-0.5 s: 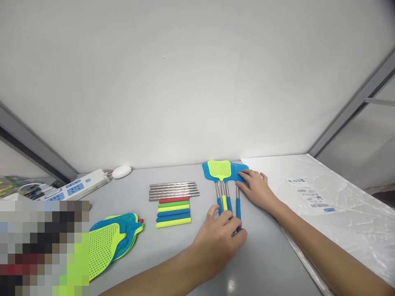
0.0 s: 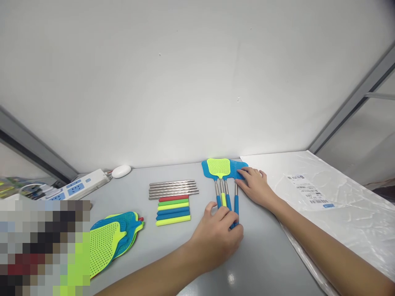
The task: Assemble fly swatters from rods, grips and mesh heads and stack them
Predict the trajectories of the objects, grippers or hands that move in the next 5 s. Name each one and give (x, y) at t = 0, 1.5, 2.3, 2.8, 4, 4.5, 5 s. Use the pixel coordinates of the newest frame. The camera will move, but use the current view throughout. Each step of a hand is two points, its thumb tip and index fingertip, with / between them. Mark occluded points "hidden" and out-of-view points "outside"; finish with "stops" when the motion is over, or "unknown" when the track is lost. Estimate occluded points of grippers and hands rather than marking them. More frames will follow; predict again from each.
lime green grip: (173, 220) (173, 220) (179, 226) (194, 250) (182, 218) (177, 219) (196, 229)
telescopic metal rod: (172, 182) (172, 182) (172, 182) (172, 187) (214, 205) (210, 210) (208, 210)
left hand: (238, 232)/(238, 232) (230, 240)/(224, 227) (174, 233)/(169, 232) (190, 261)/(183, 252) (176, 216)/(173, 228) (170, 212)/(157, 232) (194, 232)/(198, 228)
right hand: (238, 179)/(236, 172) (238, 182)/(233, 173) (229, 190)/(226, 184) (172, 184)/(174, 186) (220, 207)/(214, 200) (220, 207)/(214, 201) (210, 224)/(205, 217)

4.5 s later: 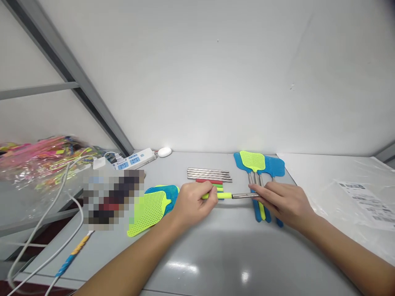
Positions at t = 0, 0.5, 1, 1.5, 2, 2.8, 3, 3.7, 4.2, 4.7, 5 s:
lime green grip: (217, 196) (233, 208) (218, 196) (220, 208) (225, 199) (282, 248) (286, 249) (291, 250) hidden hidden hidden
telescopic metal rod: (248, 195) (247, 194) (245, 193) (249, 207) (251, 203) (260, 206) (260, 205) (246, 217) (242, 217) stops
lime green mesh head: (148, 211) (148, 211) (148, 211) (148, 211) (148, 211) (150, 213) (150, 212) (205, 205) (206, 202) stops
left hand: (213, 188)/(202, 201) (235, 210)/(237, 207) (224, 200)/(225, 195) (208, 216)/(226, 192) (222, 202)/(228, 190) (142, 248)/(148, 221) (129, 244)/(143, 229) (212, 176)/(216, 184) (208, 173)/(209, 180) stops
right hand: (259, 195)/(253, 187) (247, 208)/(242, 201) (264, 195)/(259, 192) (257, 209)/(252, 210) (256, 205)/(251, 204) (262, 198)/(255, 209) (261, 197)/(256, 212) (250, 216)/(243, 228) (245, 218)/(238, 232) stops

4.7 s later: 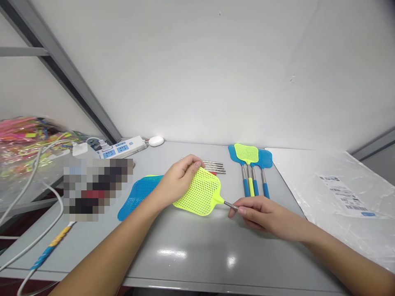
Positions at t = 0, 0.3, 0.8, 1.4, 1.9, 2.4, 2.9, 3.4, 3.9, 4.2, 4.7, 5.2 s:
lime green grip: hidden hidden hidden hidden (274, 229) (277, 234) (280, 239) (282, 244) (295, 252) (301, 251) hidden hidden
telescopic metal rod: (233, 206) (232, 207) (236, 207) (239, 196) (246, 191) (240, 193) (238, 190) (242, 193) (224, 190) (218, 177) (160, 180) (100, 197)
lime green mesh head: (200, 192) (200, 193) (207, 196) (210, 169) (219, 154) (204, 153) (202, 152) (206, 153) (155, 137) (150, 120) hidden hidden
left hand: (202, 163)/(203, 170) (203, 164)/(204, 171) (209, 166)/(213, 174) (180, 145)/(192, 145) (225, 167)/(234, 167) (216, 165)/(223, 164) (228, 173)/(239, 178) (235, 177)/(245, 186) (196, 162)/(209, 166) (223, 172)/(236, 190) (144, 172)/(179, 173) (62, 180)/(102, 193)
right hand: (238, 208)/(231, 220) (237, 209)/(231, 220) (236, 208)/(236, 223) (243, 198)/(233, 203) (248, 192)/(244, 201) (246, 201)/(236, 207) (244, 197)/(237, 208) (245, 198)/(245, 217) (242, 207)/(257, 227) (247, 203)/(261, 224) (249, 218)/(271, 236) (283, 246)/(301, 259)

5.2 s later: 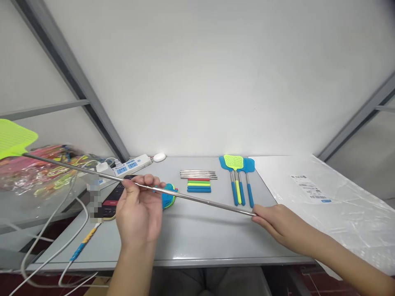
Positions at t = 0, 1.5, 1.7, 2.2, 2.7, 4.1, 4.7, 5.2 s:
lime green grip: hidden (288, 216) (283, 225) (280, 229) (289, 223) (245, 230) (244, 204) (251, 178)
telescopic metal rod: (142, 186) (161, 168) (169, 176) (181, 198) (205, 204) (219, 218) (236, 187) (249, 167)
lime green mesh head: (9, 138) hidden (54, 117) (65, 162) (97, 181) (173, 199) (222, 158) (246, 154)
left hand: (128, 175)/(144, 183) (193, 173)/(205, 180) (217, 187)/(229, 195) (143, 185)/(164, 182) (163, 193)/(181, 190) (185, 200)/(196, 190) (236, 164)/(241, 172) (236, 181)/(236, 188)
right hand: (253, 218)/(266, 226) (283, 215)/(280, 216) (278, 224)/(274, 222) (277, 232)/(273, 229) (284, 228)/(278, 223) (236, 233)/(232, 233) (242, 199)/(237, 196) (250, 174)/(250, 171)

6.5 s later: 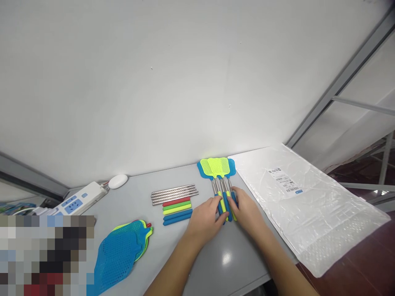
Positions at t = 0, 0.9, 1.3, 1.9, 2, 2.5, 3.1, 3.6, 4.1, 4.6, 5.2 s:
blue grip: (178, 220) (178, 220) (178, 220) (178, 220) (178, 220) (178, 220) (178, 220) (178, 220) (178, 220) (182, 226) (186, 239)
left hand: (225, 212)/(223, 200) (223, 207)/(222, 193) (228, 222)/(222, 198) (221, 231)/(220, 208) (213, 235)/(212, 215) (227, 229)/(218, 224) (225, 223)/(219, 222) (228, 224)/(220, 222) (211, 236)/(204, 238) (185, 236)/(181, 219) (183, 247)/(179, 244)
right hand: (231, 196)/(231, 189) (233, 199)/(230, 193) (242, 207)/(236, 199) (243, 212)/(239, 203) (242, 214)/(238, 204) (236, 224)/(237, 201) (236, 222)/(233, 203) (238, 220)/(233, 205) (233, 221)/(229, 208) (183, 188)/(186, 189) (183, 182)/(186, 184)

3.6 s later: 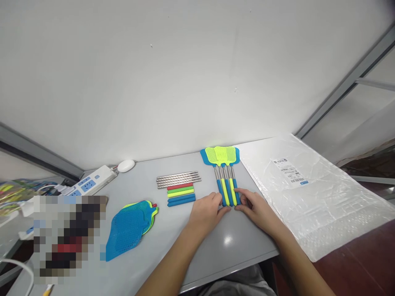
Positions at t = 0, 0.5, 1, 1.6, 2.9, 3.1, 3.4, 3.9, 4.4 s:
blue grip: (181, 201) (181, 201) (183, 209) (186, 220) (193, 234) (180, 239) (184, 242) (185, 283) outside
telescopic metal rod: (177, 174) (177, 174) (175, 180) (174, 171) (205, 236) (201, 239) (206, 242) (133, 278) outside
left hand: (228, 208)/(220, 206) (211, 217)/(204, 219) (186, 217)/(183, 202) (184, 226)/(181, 223) (186, 239)/(192, 239) (166, 231)/(179, 227) (146, 208)/(183, 209) (139, 252)/(183, 247) outside
right hand: (238, 205)/(234, 192) (232, 206)/(230, 194) (186, 174)/(189, 175) (185, 168)/(188, 170) (212, 237)/(211, 233) (209, 239)/(209, 239) (216, 239)/(217, 240) (210, 263)/(210, 269) (123, 275)/(117, 232)

